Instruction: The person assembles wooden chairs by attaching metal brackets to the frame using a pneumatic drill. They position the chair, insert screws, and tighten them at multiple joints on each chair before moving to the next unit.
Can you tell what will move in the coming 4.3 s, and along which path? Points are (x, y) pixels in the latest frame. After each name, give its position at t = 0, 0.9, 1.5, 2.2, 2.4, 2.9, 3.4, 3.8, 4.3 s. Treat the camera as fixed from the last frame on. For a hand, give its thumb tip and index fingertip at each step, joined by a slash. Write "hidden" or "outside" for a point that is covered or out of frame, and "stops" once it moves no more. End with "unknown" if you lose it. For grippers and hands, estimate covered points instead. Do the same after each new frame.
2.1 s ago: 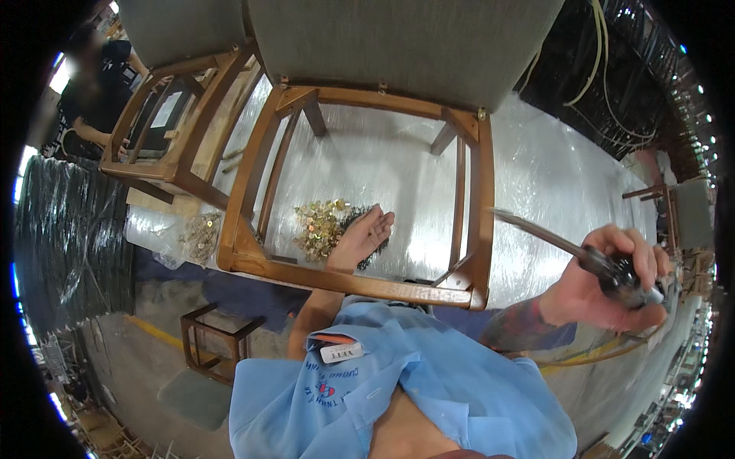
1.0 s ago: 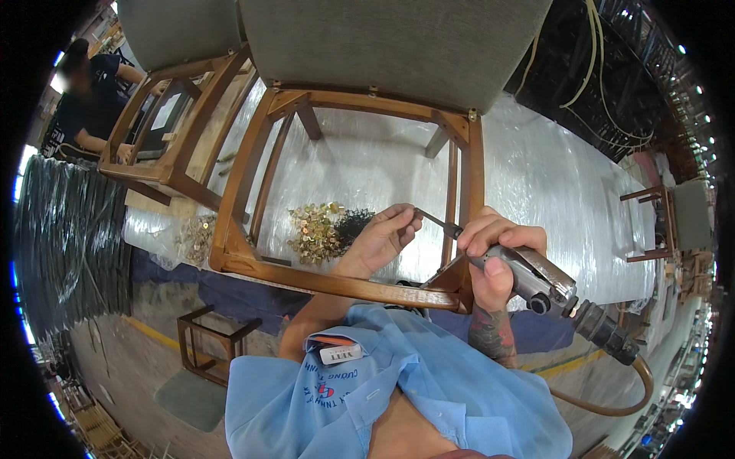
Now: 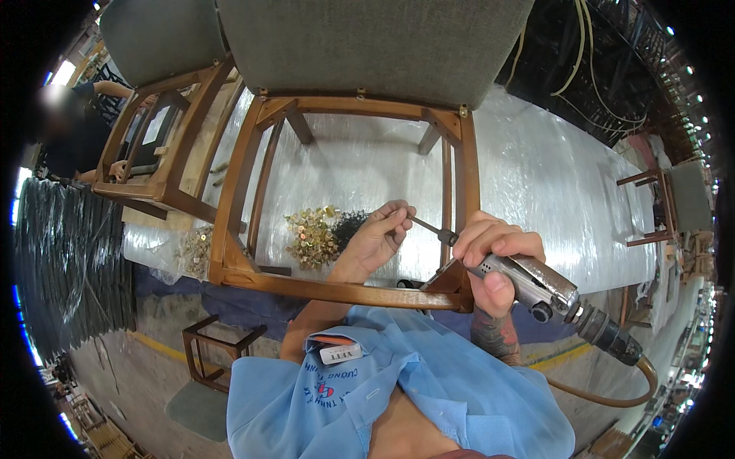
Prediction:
pneumatic drill: (534, 286) (535, 284) (545, 268) (560, 151) (554, 139) (548, 94) (516, 36) (515, 44) (527, 57)
small black screw: (405, 215) (411, 209) (417, 191) (463, 111) (461, 110) (458, 106) (453, 103) (456, 104) hidden
small black screw: hidden hidden hidden hidden hidden hidden (372, 242) (369, 229) (366, 196)
left hand: (397, 208)/(404, 207) (396, 206)/(409, 207) (407, 199)/(413, 220) (358, 242)/(363, 243) (358, 242)/(364, 245) (360, 242)/(362, 244) (366, 239)/(370, 240) (365, 227)/(369, 230) (362, 198)/(368, 198)
right hand: (488, 277)/(502, 246) (497, 280)/(506, 244) (514, 259)/(523, 221) (525, 121)/(534, 106) (514, 112)/(524, 99) (506, 77)/(512, 66) (481, 32)/(489, 31) (481, 43)/(489, 45) (489, 43)/(499, 38)

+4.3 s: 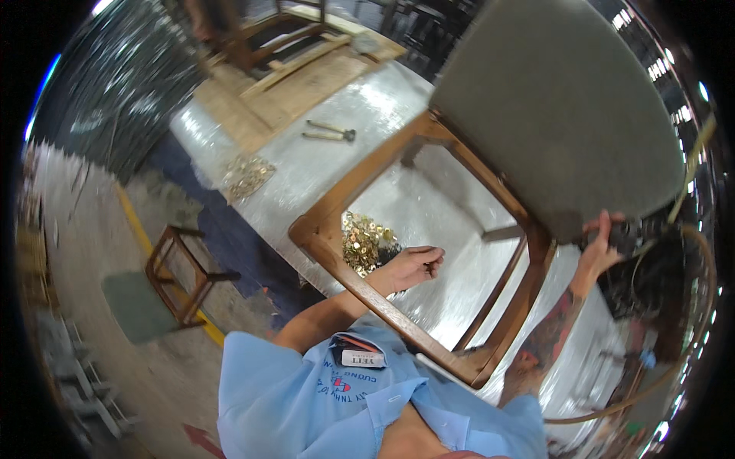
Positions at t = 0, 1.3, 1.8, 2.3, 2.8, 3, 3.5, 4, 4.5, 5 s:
pneumatic drill: (620, 238) (594, 262) (587, 259) (608, 198) (590, 174) (582, 146) (573, 140) outside (146, 3) outside
small black screw: (440, 251) (483, 239) (473, 244) (506, 179) hidden hidden hidden hidden hidden hidden
small black screw: hidden hidden hidden hidden hidden hidden hidden (338, 132) (342, 117) (376, 118)
left hand: (437, 250)/(440, 253) (476, 232)/(480, 239) (462, 237)/(467, 246) (394, 263)/(401, 262) (357, 259)/(362, 264) (362, 263)/(365, 267) (306, 293)/(302, 300) (312, 127)/(328, 132) (337, 97)/(345, 114) (368, 101)/(377, 118)
right hand: (605, 211)/(613, 212) (591, 235)/(592, 221) (581, 236)/(582, 224) (585, 168)/(594, 168) (568, 153)/(574, 153) (559, 141)/(562, 147) (552, 134)/(557, 141) (582, 71)/(558, 33) (450, 41)/(474, 15) (507, 69)/(521, 33)

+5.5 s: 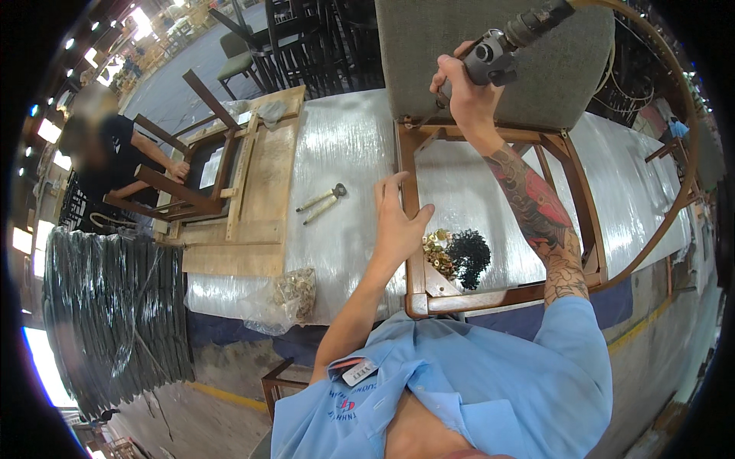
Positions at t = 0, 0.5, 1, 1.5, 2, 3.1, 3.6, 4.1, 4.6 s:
pneumatic drill: (482, 60) (478, 60) (479, 57) (461, 56) (602, 68) (551, 243) stops
wooden chair with grey backrest: (491, 133) (491, 133) (491, 133) (491, 133) (491, 133) (476, 118) (290, 107) (275, 99) (269, 120)
left hand: (428, 207)/(404, 174) (427, 210)/(403, 178) (428, 210)/(399, 179) (432, 216)/(394, 186) (421, 219)/(383, 183) (397, 206)/(388, 199) (207, 183)/(201, 175) (195, 171)/(184, 170) (297, 208)/(293, 210)
right hand: (444, 57)/(454, 60) (441, 56)/(451, 55) (442, 56)/(451, 55) (424, 61)/(432, 72) (573, 49)/(553, 42) (546, 192)/(541, 194) (376, 158)/(377, 169) (364, 180)/(365, 183) (546, 318)/(544, 318)

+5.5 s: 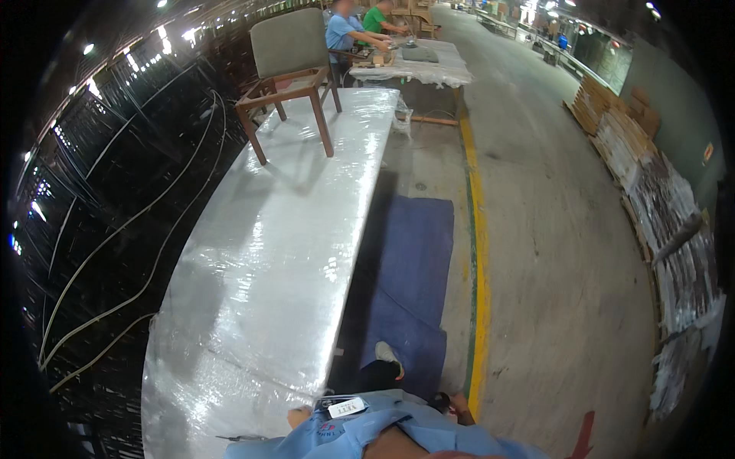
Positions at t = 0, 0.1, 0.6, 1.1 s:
left hand: (300, 409)/(299, 415) (297, 366)/(299, 373) (301, 185)/(307, 191) (276, 87)/(273, 90)
right hand: (444, 393)/(445, 399) (444, 348)/(445, 350) (344, 111)/(353, 109) (311, 97)/(317, 101)

